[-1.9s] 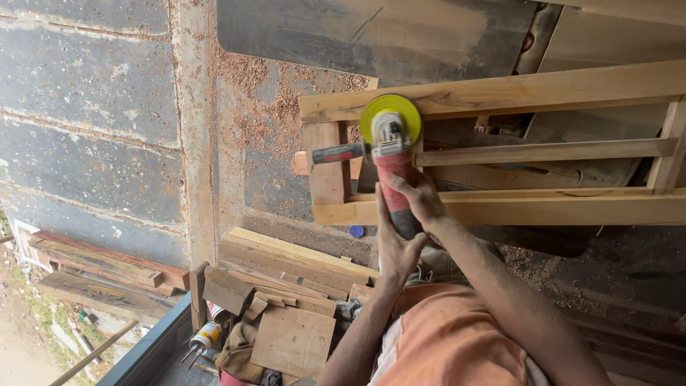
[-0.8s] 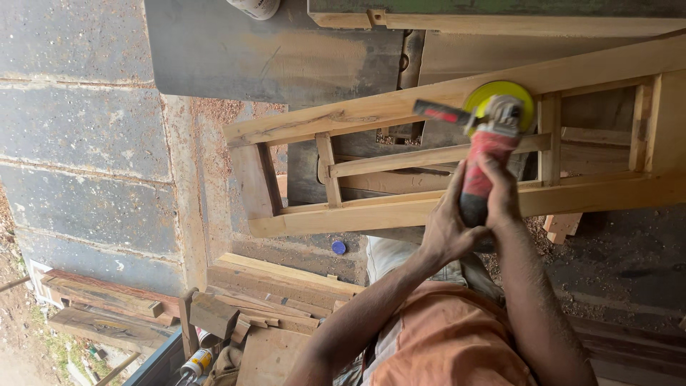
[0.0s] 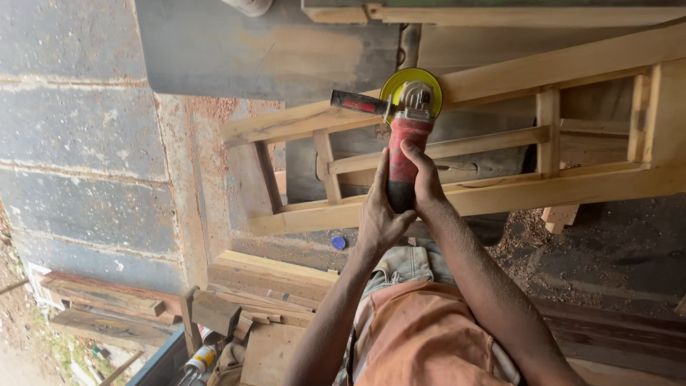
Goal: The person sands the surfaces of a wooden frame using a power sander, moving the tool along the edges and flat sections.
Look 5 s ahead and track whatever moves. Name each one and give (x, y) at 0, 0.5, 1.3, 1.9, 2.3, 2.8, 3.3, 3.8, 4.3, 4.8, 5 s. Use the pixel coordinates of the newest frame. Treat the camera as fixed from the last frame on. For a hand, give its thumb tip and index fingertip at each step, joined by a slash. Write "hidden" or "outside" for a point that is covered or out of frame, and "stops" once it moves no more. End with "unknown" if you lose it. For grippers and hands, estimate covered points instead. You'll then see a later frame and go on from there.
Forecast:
red angle grinder with yellow sanding disc: (409, 132) (333, 147) (321, 154) (483, 153) (583, 124) (478, 140) (380, 147) (329, 161) (547, 188) (422, 166) (376, 144)
wooden frame with slats: (442, 150) (442, 150) (442, 150) (442, 150) (442, 150) (442, 150) (442, 150) (442, 150) (447, 150) (428, 163) (428, 163)
left hand: (416, 209)/(381, 149) (346, 218)/(304, 164) (355, 221)/(304, 180) (493, 237)/(453, 175) (561, 209)/(548, 136) (467, 222)/(451, 153) (376, 229)/(349, 162) (325, 245)/(305, 202) (389, 226)/(395, 197) (354, 196)/(340, 173) (330, 162)/(319, 154)
right hand: (409, 144)/(396, 147) (338, 156)/(330, 161) (320, 171)/(322, 166) (480, 168)/(467, 166) (580, 133)/(555, 128) (474, 149)/(456, 147) (378, 159)/(367, 160) (323, 180)/(324, 177) (540, 215)/(531, 206) (430, 189)/(425, 179) (382, 164)/(383, 161)

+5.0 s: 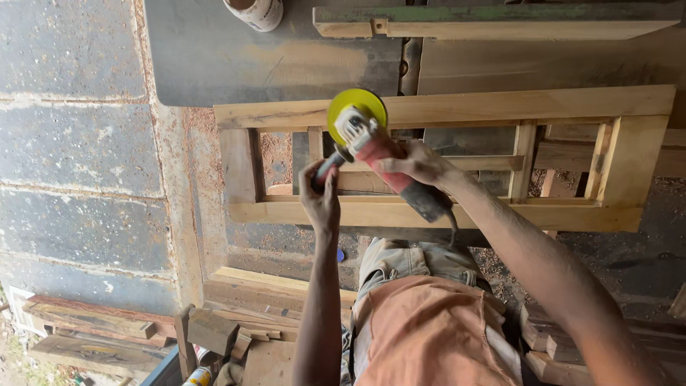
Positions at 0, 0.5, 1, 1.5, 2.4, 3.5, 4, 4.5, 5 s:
red angle grinder with yellow sanding disc: (376, 150) (456, 141) (576, 146) (684, 163) (680, 145) (456, 190) (377, 208) (282, 192) (235, 179)
left hand: (332, 169)/(321, 162) (413, 152)/(402, 144) (529, 144)/(514, 132) (631, 149)/(614, 136) (658, 104)/(647, 84) (423, 165)/(411, 151) (340, 192)/(331, 179) (244, 207)/(238, 201) (214, 203)/(208, 200)
right hand: (382, 168)/(383, 167) (457, 157)/(464, 169) (572, 157)/(560, 162) (677, 172)/(655, 177) outside/(638, 159) (458, 199)/(437, 208) (377, 219)/(367, 223) (281, 203)/(297, 202) (224, 180)/(248, 182)

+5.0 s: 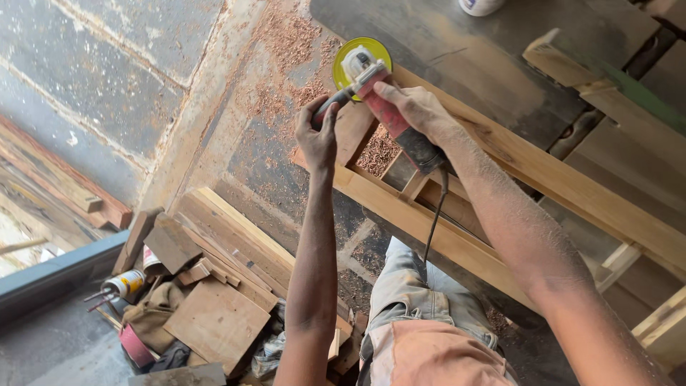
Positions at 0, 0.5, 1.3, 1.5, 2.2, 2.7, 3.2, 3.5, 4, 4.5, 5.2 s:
red angle grinder with yellow sanding disc: (377, 93) (398, 115) (462, 139) (484, 147) (543, 174) (584, 195) (624, 228) (658, 251) outside outside (657, 361)
left hand: (335, 106)/(326, 98) (358, 127)/(350, 116) (420, 144)/(412, 130) (442, 150)/(434, 135) (501, 172)/(497, 157) (540, 187)/(538, 173) (588, 216)/(588, 202) (624, 235)/(623, 221) outside outside (655, 337)/(656, 322)
right hand: (379, 87)/(382, 105) (399, 107)/(399, 119) (468, 131)/(462, 150) (492, 139)/(482, 154) (552, 169)/(534, 187) (589, 193)/(571, 221) (631, 228)/(603, 242) (662, 251)/(625, 256) outside/(673, 293) outside (654, 367)/(607, 352)

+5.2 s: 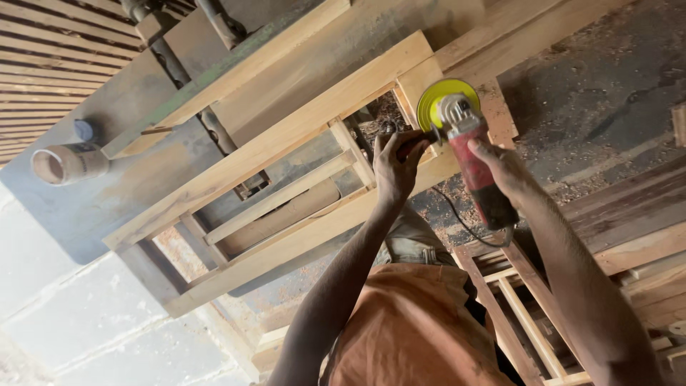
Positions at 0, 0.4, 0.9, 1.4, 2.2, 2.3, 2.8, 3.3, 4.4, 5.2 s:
red angle grinder with yellow sanding disc: (468, 142) (477, 211) (490, 229) (454, 142) (470, 213) (476, 223) (461, 225) (489, 142) (499, 199) (434, 193)
left hand: (425, 144)/(416, 134) (438, 207)/(429, 195) (447, 228)/(441, 214) (412, 136)/(405, 129) (429, 216)/(420, 203) (437, 221)/(429, 208) (426, 218)/(418, 204) (448, 134)/(438, 123) (461, 188)/(451, 174) (395, 180)/(389, 169)
right hand: (475, 145)/(466, 163) (484, 212)/(477, 216) (499, 233)/(497, 238) (453, 145)/(455, 148) (477, 213)/(471, 208) (483, 220)/(478, 215) (468, 234)/(463, 231) (488, 155)/(484, 157) (501, 209)/(495, 209) (441, 200)/(427, 207)

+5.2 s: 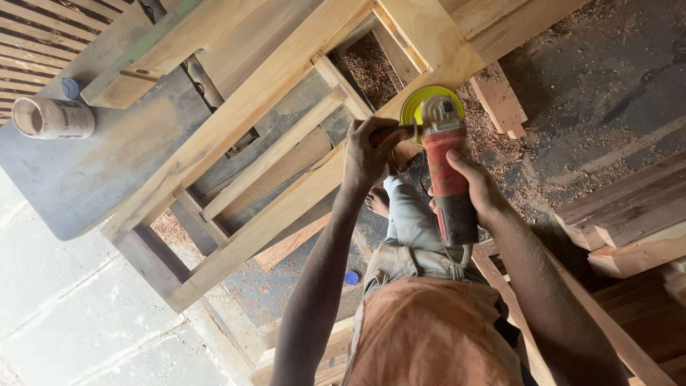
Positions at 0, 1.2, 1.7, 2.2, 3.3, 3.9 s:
red angle grinder with yellow sanding disc: (445, 148) (319, 302) (390, 286) (498, 232) (601, 149) (595, 149)
left hand: (401, 134)/(394, 123) (291, 337)/(283, 332) (359, 314)/(346, 309) (462, 264)/(443, 259) (547, 183)/(524, 178) (545, 181)/(522, 178)
right hand: (454, 153)/(438, 170) (327, 321)/(346, 301) (397, 295)/(402, 276) (506, 237)/(499, 223) (613, 161)/(601, 156) (609, 156)/(596, 157)

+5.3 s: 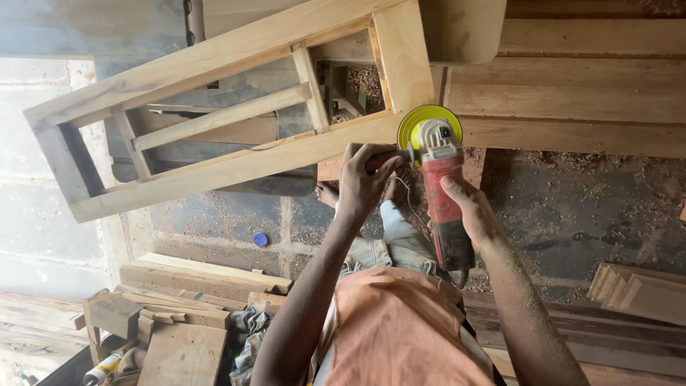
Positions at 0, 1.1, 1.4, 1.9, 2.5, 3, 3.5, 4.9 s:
red angle grinder with yellow sanding disc: (443, 175) (209, 204) (156, 205) (145, 197) (208, 199) (266, 196) (293, 196) (356, 165)
left hand: (397, 161)/(389, 151) (166, 203)/(161, 192) (121, 212)/(118, 204) (119, 216)/(117, 209) (179, 208)/(169, 198) (222, 202)/(215, 191) (246, 199)/(241, 185) (306, 170)/(299, 159)
right hand: (448, 180)/(434, 189) (215, 206)/(229, 214) (148, 211)/(174, 210) (138, 207)/(169, 199) (201, 207)/(228, 203) (272, 203)/(290, 191) (307, 202)/(325, 205) (361, 172)/(376, 180)

